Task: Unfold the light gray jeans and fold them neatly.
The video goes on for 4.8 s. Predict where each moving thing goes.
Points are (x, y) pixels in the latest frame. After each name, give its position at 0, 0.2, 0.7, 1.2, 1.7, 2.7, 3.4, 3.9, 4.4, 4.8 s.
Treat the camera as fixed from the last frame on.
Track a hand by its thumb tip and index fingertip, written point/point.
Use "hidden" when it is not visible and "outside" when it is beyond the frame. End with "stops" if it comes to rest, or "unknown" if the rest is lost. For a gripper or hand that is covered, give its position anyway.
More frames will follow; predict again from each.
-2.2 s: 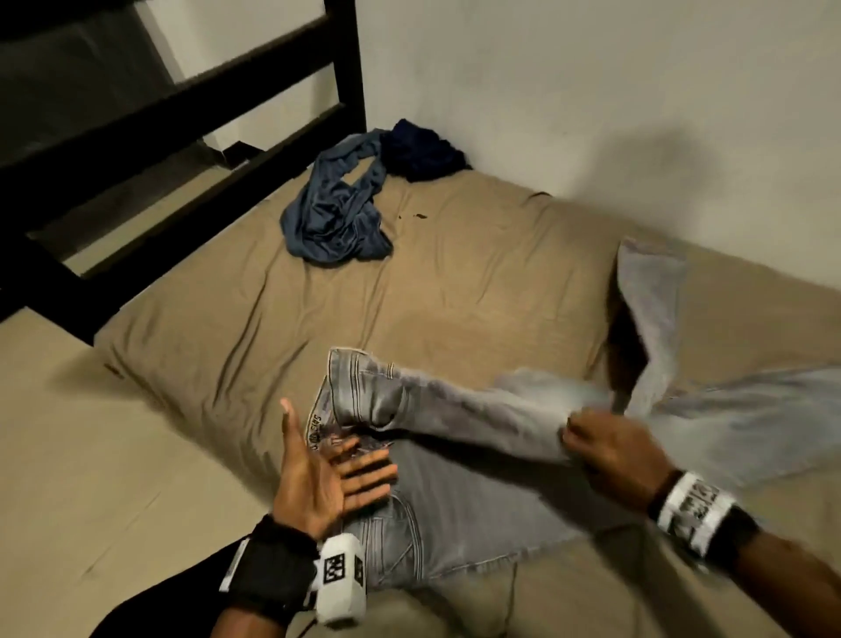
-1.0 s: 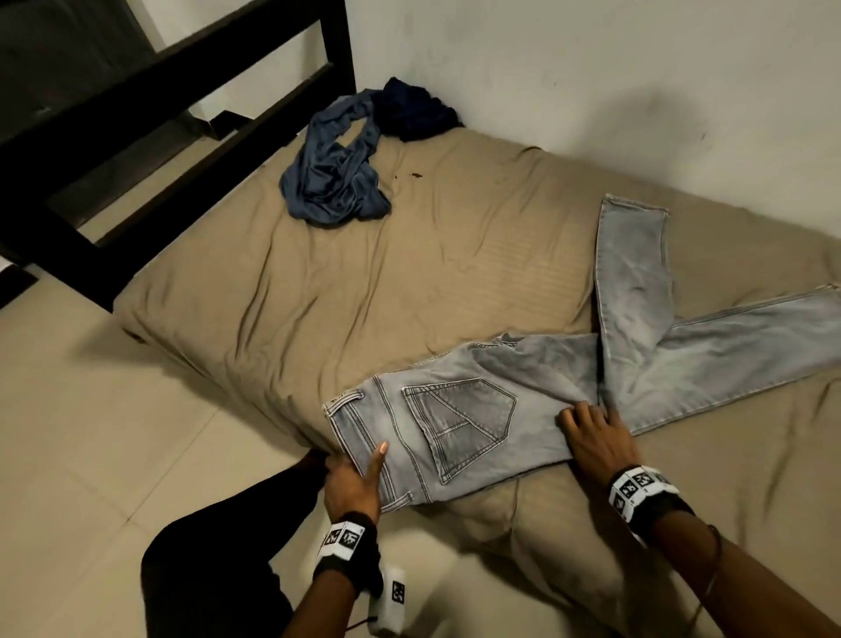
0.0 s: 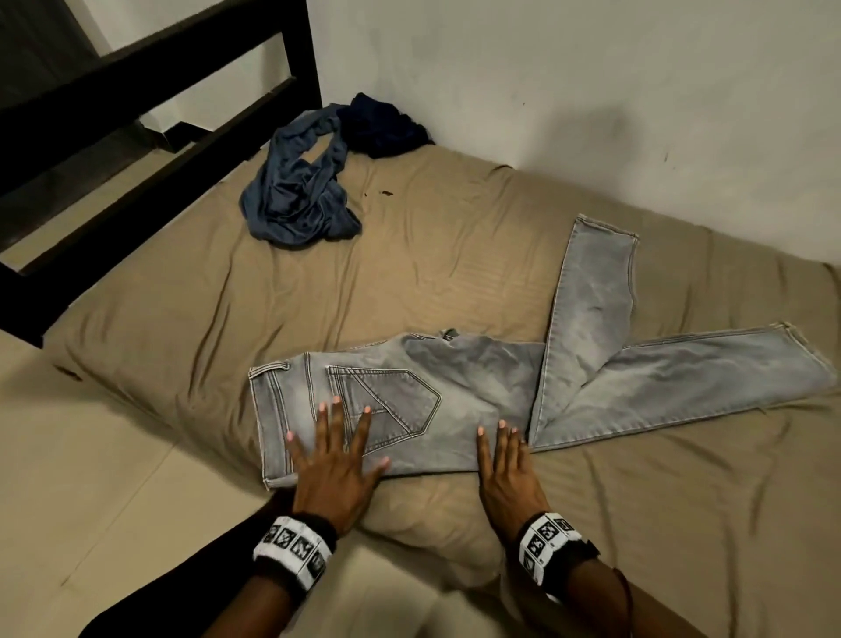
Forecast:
light gray jeans: (506, 399) (501, 399) (501, 399) (487, 396) (486, 362) (495, 386) (524, 394) (537, 389) (545, 388) (549, 389)
left hand: (383, 458)/(362, 412) (406, 472)/(368, 417) (414, 467)/(392, 377) (413, 462)/(392, 373) (389, 431)/(371, 345) (477, 441)/(466, 394) (502, 427)/(481, 403) unknown
right hand: (496, 470)/(494, 428) (494, 494)/(498, 448) (421, 320)/(438, 341) (437, 321)/(434, 315) (399, 404)/(395, 349) (548, 395)/(565, 398) (681, 427)/(693, 404) (738, 373)/(782, 384) (763, 377)/(807, 394) (784, 395)/(821, 400)

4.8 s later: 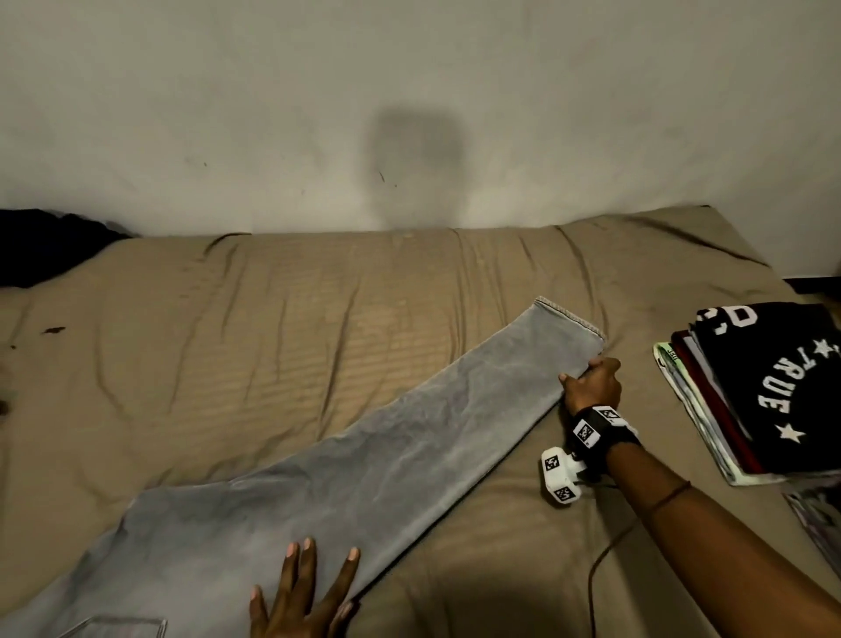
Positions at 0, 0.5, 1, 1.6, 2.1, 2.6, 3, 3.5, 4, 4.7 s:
light gray jeans: (342, 500) (337, 512) (348, 498) (190, 634) (158, 616) (161, 607) (200, 608) outside (326, 585) (298, 581)
left hand: (338, 565)/(335, 512) (316, 612)/(269, 479) (312, 571)/(245, 468) (258, 552)/(248, 535) (268, 613)/(235, 631) (261, 601)/(233, 609) outside outside outside/(307, 622) outside/(226, 623)
right hand: (564, 376)/(592, 367) (437, 495)/(422, 433) (535, 358)/(566, 303) (355, 456)/(363, 415) (357, 542)/(382, 463) (389, 510)/(413, 408) outside/(229, 608) outside outside (383, 548)/(387, 537)

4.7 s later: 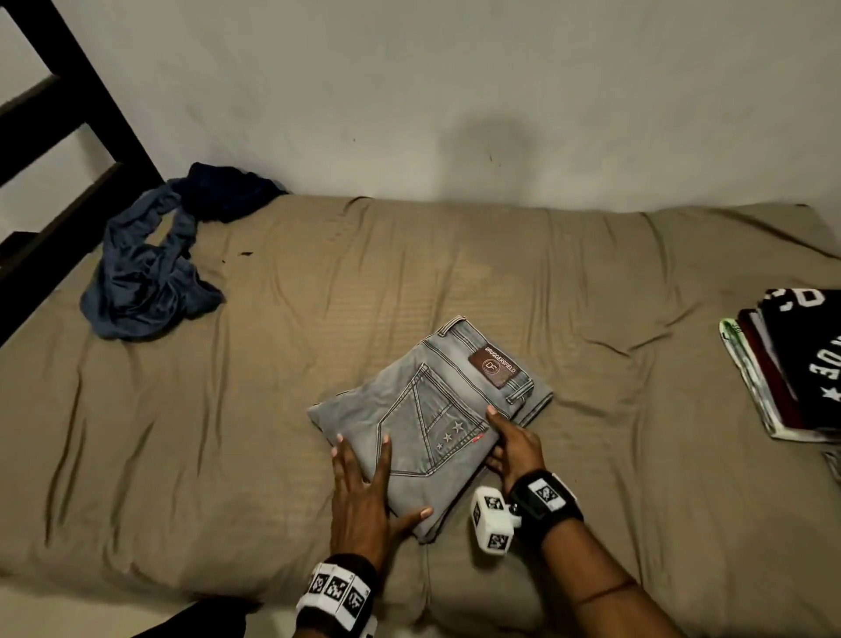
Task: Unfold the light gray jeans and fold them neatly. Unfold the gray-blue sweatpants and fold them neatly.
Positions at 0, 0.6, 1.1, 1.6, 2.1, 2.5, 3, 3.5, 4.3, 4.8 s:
light gray jeans: (427, 421) (435, 418) (443, 414) (433, 420) (461, 430) (763, 470) (791, 498) (798, 504) (746, 535) (746, 535)
left hand: (434, 508)/(383, 434) (454, 498)/(411, 422) (412, 462)/(349, 394) (426, 468)/(375, 469) (425, 485)/(407, 453) (652, 417)/(634, 376) (660, 429)/(643, 405) (666, 467)/(652, 400) unknown
right hand: (484, 414)/(483, 413) (497, 424)/(533, 405) (397, 521)/(413, 455) (499, 369)/(516, 369) (522, 394)/(534, 392) (805, 574)/(831, 584) (783, 579)/(782, 579) (757, 595)/outside unknown

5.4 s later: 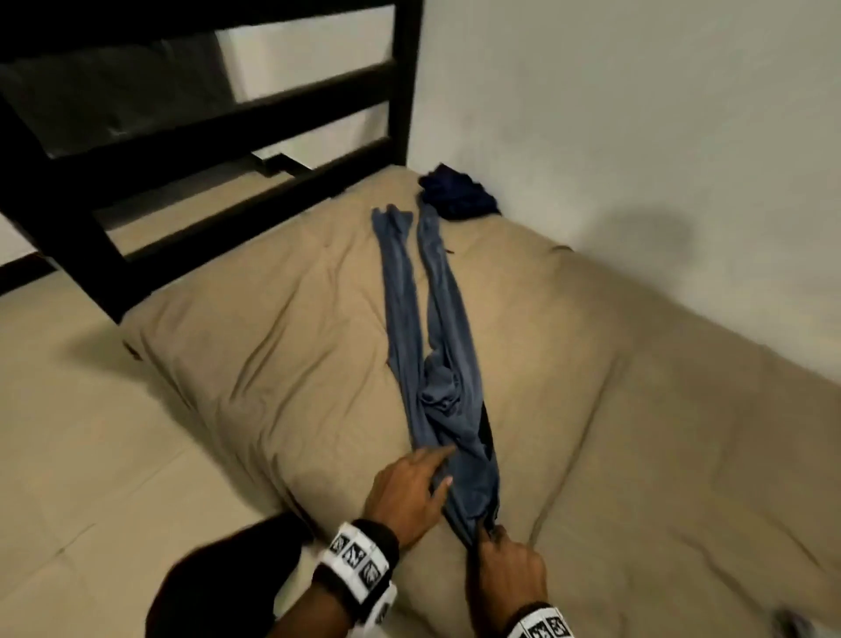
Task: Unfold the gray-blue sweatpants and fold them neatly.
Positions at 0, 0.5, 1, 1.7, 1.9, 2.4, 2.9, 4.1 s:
gray-blue sweatpants: hidden (460, 480) (452, 478) (630, 457) outside hidden outside (461, 421)

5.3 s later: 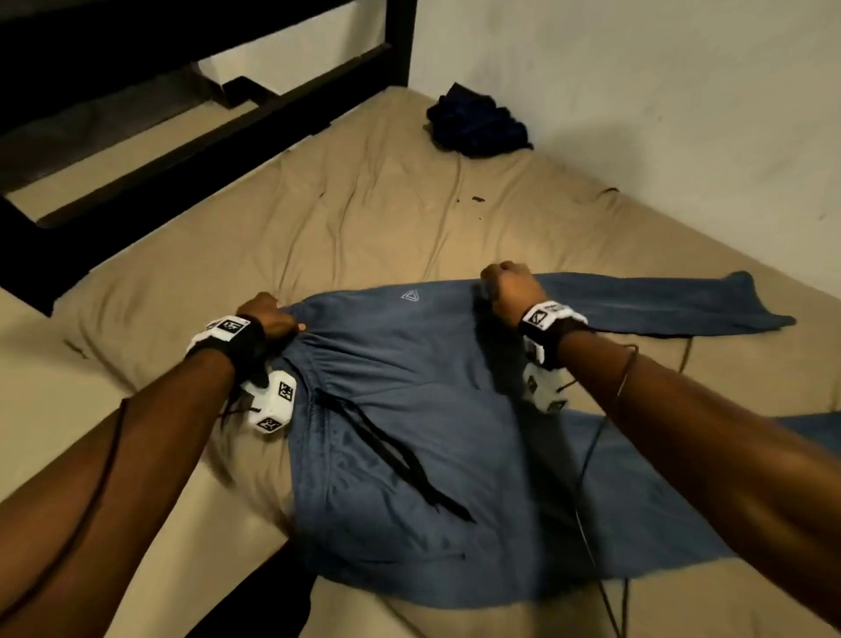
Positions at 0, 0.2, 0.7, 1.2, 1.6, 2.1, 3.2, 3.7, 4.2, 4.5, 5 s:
gray-blue sweatpants: (486, 414) (480, 413) (518, 423) (570, 482) (583, 476) (540, 460) (500, 459) (550, 456) (531, 468) (548, 464) (585, 471)
left hand: (306, 321)/(275, 316) (303, 326)/(287, 326) (298, 360)/(289, 338) (314, 615)/(327, 582) (340, 480)/(312, 510) (265, 395)/(247, 424) unknown
right hand: (488, 293)/(488, 284) (484, 290)/(481, 278) (606, 320)/(614, 307) (622, 591)/(613, 571) (527, 613)/(536, 570) (475, 571)/(469, 553) (670, 322)/(678, 321) outside outside outside (710, 552)/(712, 480)

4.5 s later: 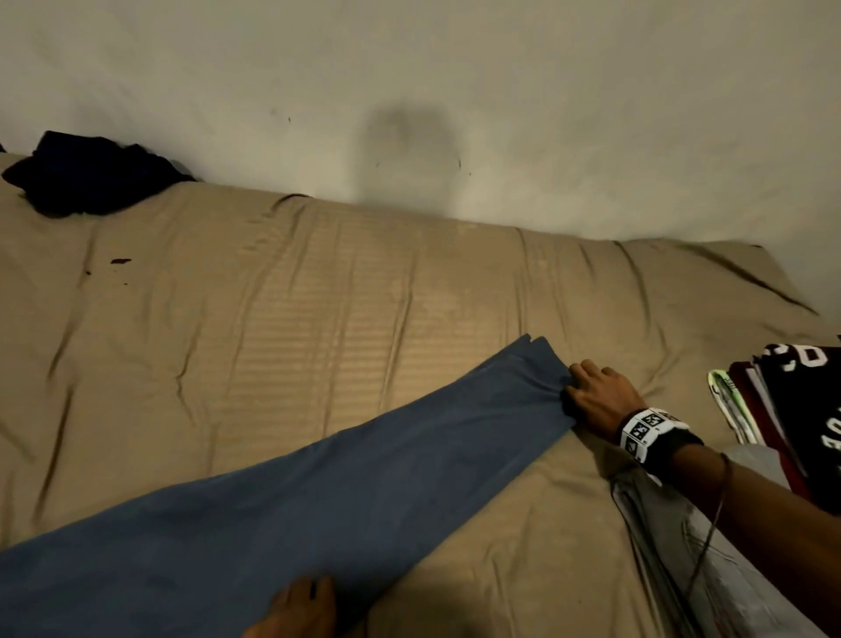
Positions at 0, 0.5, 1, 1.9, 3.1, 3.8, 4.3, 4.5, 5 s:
gray-blue sweatpants: (315, 513) (334, 508) (329, 515) (136, 619) (124, 622) (162, 597) (212, 566) (290, 542) (297, 546)
left hand: (223, 543)/(209, 549) outside/(270, 550) (269, 556)/(250, 503) (170, 539)/(219, 544) outside/(78, 605) outside outside/(115, 610) outside/(209, 596) outside/(126, 593)
right hand: (596, 435)/(594, 418) (446, 528)/(431, 452) (525, 376)/(554, 341) (394, 403)/(400, 395) (317, 622)/(357, 459) outside (414, 481)/(348, 486) (352, 531)/(375, 520) (392, 556)/(422, 505)

